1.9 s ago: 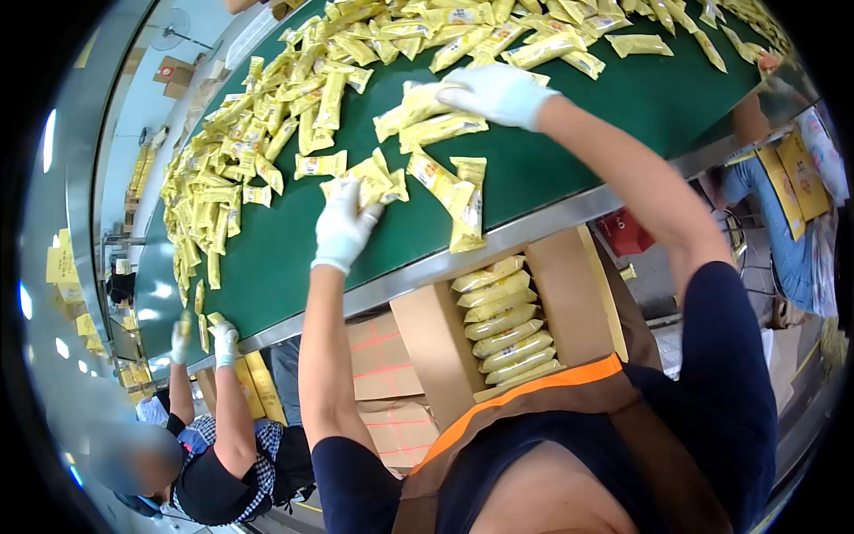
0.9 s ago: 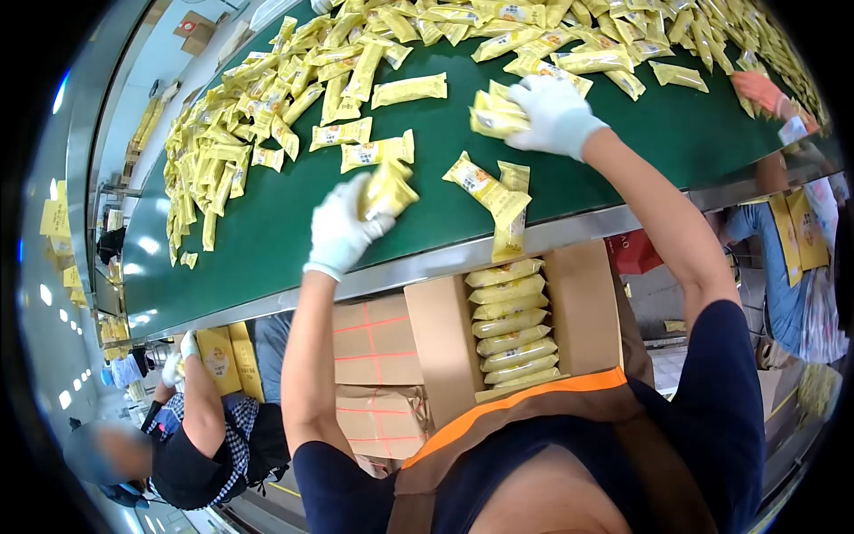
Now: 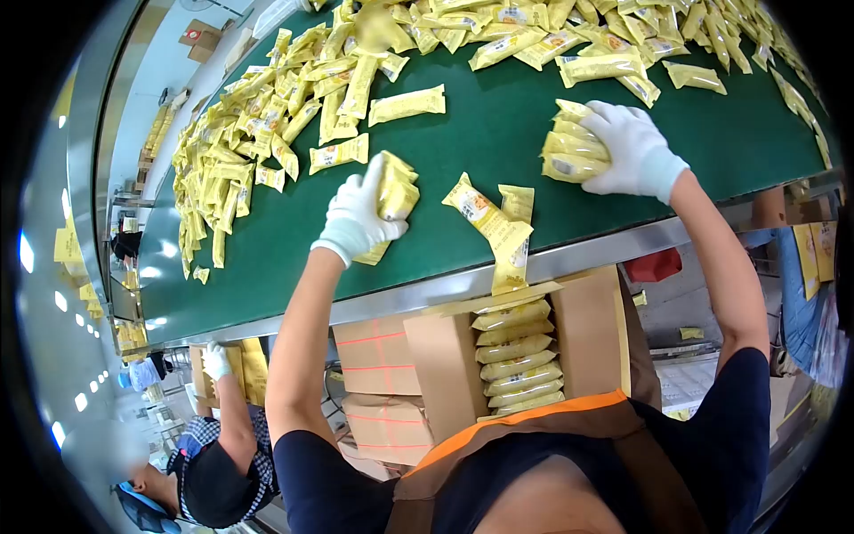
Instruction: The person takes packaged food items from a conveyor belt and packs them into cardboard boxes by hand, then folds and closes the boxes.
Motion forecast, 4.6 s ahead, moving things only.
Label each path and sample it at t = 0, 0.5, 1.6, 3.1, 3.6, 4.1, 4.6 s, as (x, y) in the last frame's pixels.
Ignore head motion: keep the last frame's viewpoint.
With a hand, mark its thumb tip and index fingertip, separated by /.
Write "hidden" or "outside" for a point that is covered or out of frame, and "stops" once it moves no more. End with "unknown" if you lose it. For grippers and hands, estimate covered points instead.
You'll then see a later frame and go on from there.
bunch of yellow snack packets: (392, 194) (411, 114) (345, 245) (521, 319) stops
bunch of yellow snack packets: (574, 143) (577, 147) (510, 398) (526, 382) stops
pair of yellow snack packets: (499, 230) (499, 230) (499, 230) (498, 210) (461, 205) stops
pair of yellow snack packets: hidden hidden hidden (558, 101) (600, 140) (573, 150) (558, 146)
left hand: (403, 226)/(381, 154) (433, 126)/(404, 80) (273, 272)/(333, 201) (478, 207)/(460, 176) (449, 246)/(431, 180) (467, 256)/(449, 180) (461, 227)/(444, 172)
right hand: (595, 182)/(587, 121) (595, 179)/(590, 126) (541, 405)/(509, 385) (588, 127)/(593, 103) (634, 142)/(644, 109) (587, 203)/(582, 155) (571, 182)/(571, 122)

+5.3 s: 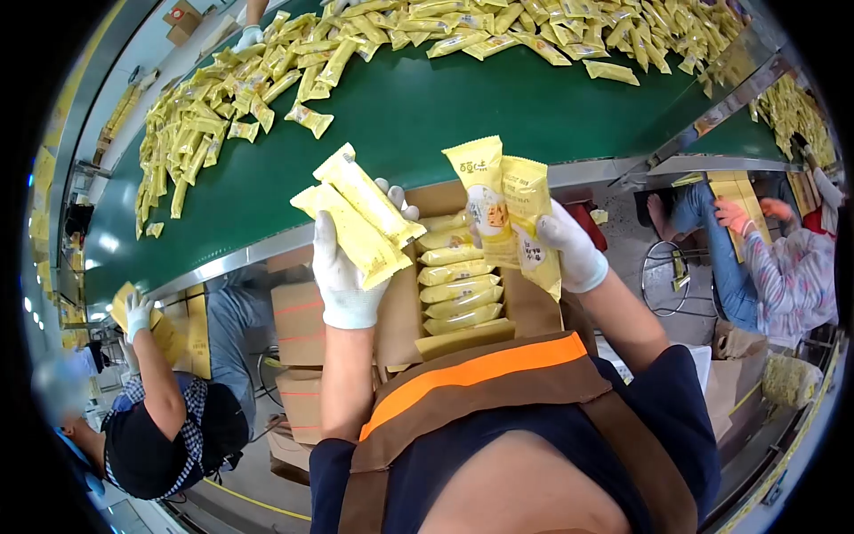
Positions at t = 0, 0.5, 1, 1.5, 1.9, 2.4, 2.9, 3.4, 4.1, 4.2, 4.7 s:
yellow cardboard box: (463, 280) (463, 280) (463, 280) (463, 280) (473, 280) (284, 3) hidden hidden hidden hidden hidden
yellow cardboard box: hidden hidden hidden hidden hidden (473, 261) (473, 261) (468, 271) (453, 282) (444, 267) (471, 295)
pair of yellow snack packets: (358, 214) (351, 220) (325, 243) (488, 253) (471, 256) hidden hidden hidden hidden hidden hidden
pair of yellow snack packets: (507, 211) (443, 287) (474, 303) (474, 303) (474, 303) hidden hidden hidden hidden hidden hidden
left hand: (312, 212)/(355, 174) (299, 218)/(346, 178) (296, 250)/(317, 212) (483, 259)/(494, 219) (430, 266)/(421, 233) (430, 273)/(416, 250) (418, 270)/(400, 243) (382, 274)/(368, 260) (361, 304)/(356, 269) (360, 294)/(353, 265) (378, 297)/(377, 269)
right hand: (547, 219)/(488, 181) (446, 318)/(423, 282) (462, 243)/(451, 231) (562, 256)/(545, 245) (524, 281)/(515, 277) unknown

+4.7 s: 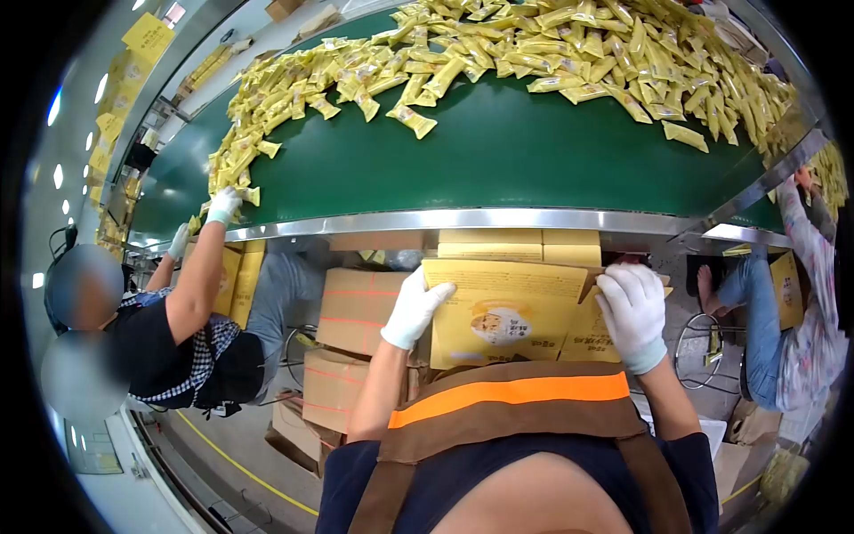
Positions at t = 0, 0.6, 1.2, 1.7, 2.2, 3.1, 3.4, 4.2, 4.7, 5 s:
yellow cardboard box: (527, 314) (528, 296) (515, 306) (505, 271) (528, 286) stops
left hand: (452, 287)/(455, 263) (429, 240)/(515, 248) (527, 275)/(522, 236) (428, 279)/(454, 262) (519, 264)/(516, 224) (502, 303)/(486, 255) (486, 254)/(471, 208) (485, 107)/(467, 86) (499, 127)/(477, 90) (505, 160)/(496, 125)
right hand: (601, 294)/(605, 279) (547, 295)/(542, 288) (601, 261)/(592, 248) (586, 334)/(586, 286) (530, 377)/(529, 352) (554, 318)/(579, 282) (617, 208)/(619, 204) (579, 76)/(579, 79) (546, 72)/(554, 59) (583, 106)/(583, 76)

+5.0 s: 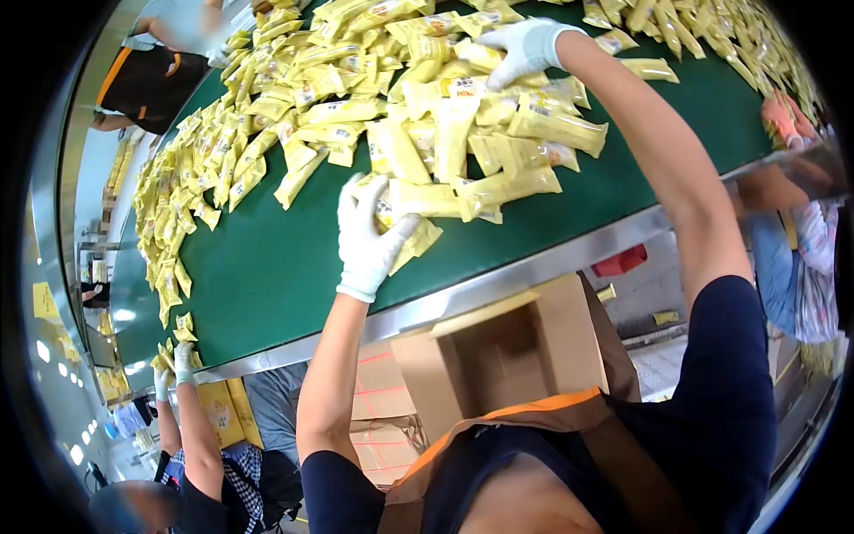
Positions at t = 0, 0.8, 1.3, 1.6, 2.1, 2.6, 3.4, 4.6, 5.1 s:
bunch of yellow snack packets: (404, 230) (369, 229) (362, 227) (340, 239) (352, 242) (489, 208) (426, 214) (401, 242) (394, 258)
bunch of yellow snack packets: hidden (569, 192) (453, 203) (530, 201) (407, 175) (544, 188) (546, 134) (564, 199) (531, 216)
left hand: (413, 222)/(382, 178) (391, 263)/(409, 208) (359, 252)/(333, 218) (337, 276)/(314, 235) (353, 260)/(336, 233) (488, 253)/(473, 189) (435, 247)/(401, 190) (405, 300)/(381, 213) (415, 305)/(353, 219)
right hand: (495, 90)/(481, 38) (582, 203)/(581, 169) (463, 213)/(465, 178) (535, 231)/(542, 184) (378, 202)/(393, 142) (555, 240)/(562, 162) (570, 167)/(555, 106) (574, 253)/(588, 184) (554, 279)/(547, 178)

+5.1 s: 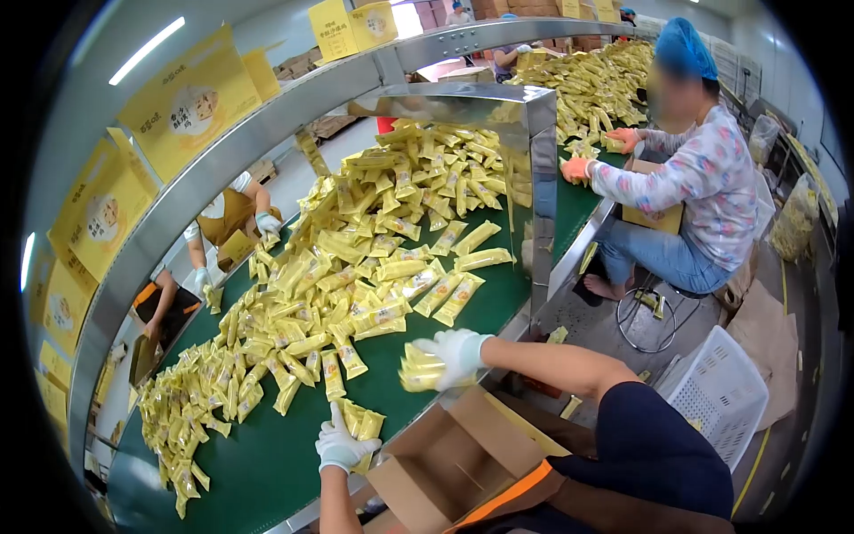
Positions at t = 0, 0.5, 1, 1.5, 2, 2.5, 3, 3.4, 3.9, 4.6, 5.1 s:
bunch of yellow snack packets: (360, 425) (317, 433) (458, 453) (463, 447) (449, 453) stops
bunch of yellow snack packets: (422, 367) (416, 429) (476, 506) (487, 506) (485, 488) stops
bunch of yellow snack packets: hidden hidden hidden hidden hidden (328, 399) (314, 414) (344, 418) (350, 423) (386, 349) (372, 392)
bunch of yellow snack packets: hidden hidden hidden hidden hidden hidden (434, 344) (412, 377) (404, 398) (385, 312) (402, 343)
left hand: (381, 447)/(328, 405) (353, 455)/(276, 418) (459, 475)/(452, 426) (463, 462)/(463, 432) (423, 408)/(426, 376) (332, 422)/(327, 395) (327, 430)/(302, 413) (345, 443)/(325, 411) (349, 443)/(337, 421) (393, 369)/(374, 343) (378, 417)/(359, 385)
right hand: (445, 391)/(420, 343) (429, 435)/(391, 421) (497, 509)/(458, 502) (503, 500)/(486, 501) (373, 260)/(378, 246) (377, 345)/(366, 325) (444, 357)/(438, 335) (428, 382)/(426, 367) (424, 408)/(407, 389) (403, 324)/(388, 301) (420, 350)/(395, 332)

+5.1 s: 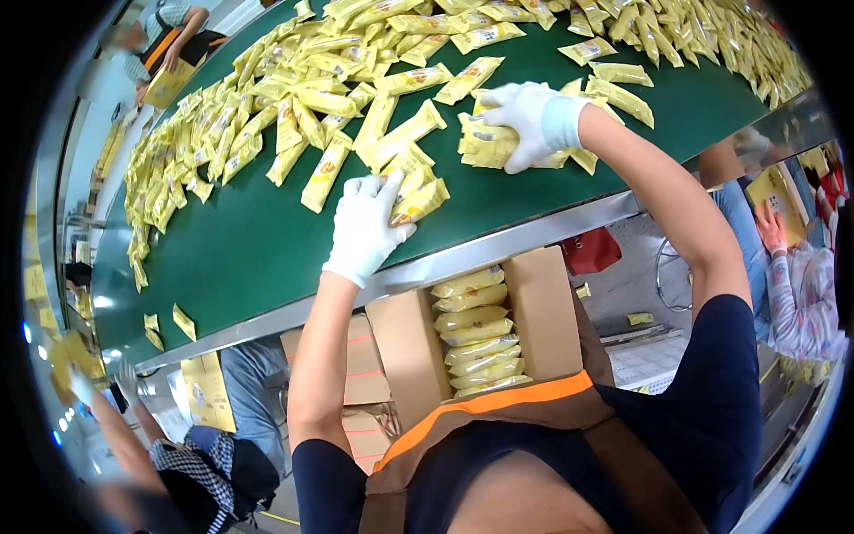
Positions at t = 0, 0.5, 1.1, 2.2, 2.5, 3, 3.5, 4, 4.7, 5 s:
bunch of yellow snack packets: (415, 190) (411, 192) (435, 160) (381, 232) (294, 280) (507, 320) (495, 297) (480, 301) stops
bunch of yellow snack packets: (490, 140) (505, 198) (521, 194) (483, 167) (489, 278) (458, 368) (484, 369) stops
bunch of yellow snack packets: hidden hidden hidden hidden hidden hidden hidden (338, 154) (438, 191) (414, 200)
bunch of yellow snack packets: hidden hidden hidden hidden hidden (588, 129) (588, 129) (473, 140) (517, 100) (440, 157)
left hand: (407, 229)/(400, 173) (409, 226)/(389, 164) (423, 201)/(417, 128) (378, 275)/(350, 197) (296, 324)/(310, 250) (480, 352)/(510, 285) (482, 324)/(505, 293) (342, 179)/(321, 151) (415, 218)/(414, 177) (410, 229)/(395, 181)
right hand: (512, 164)/(485, 120) (523, 228)/(505, 189) (538, 231)/(529, 172) (505, 217)/(478, 150) (532, 353)/(471, 295) (495, 406)/(460, 374) (512, 402)/(489, 394) (474, 148)/(451, 120) (521, 113)/(532, 110) (455, 174)/(462, 148)

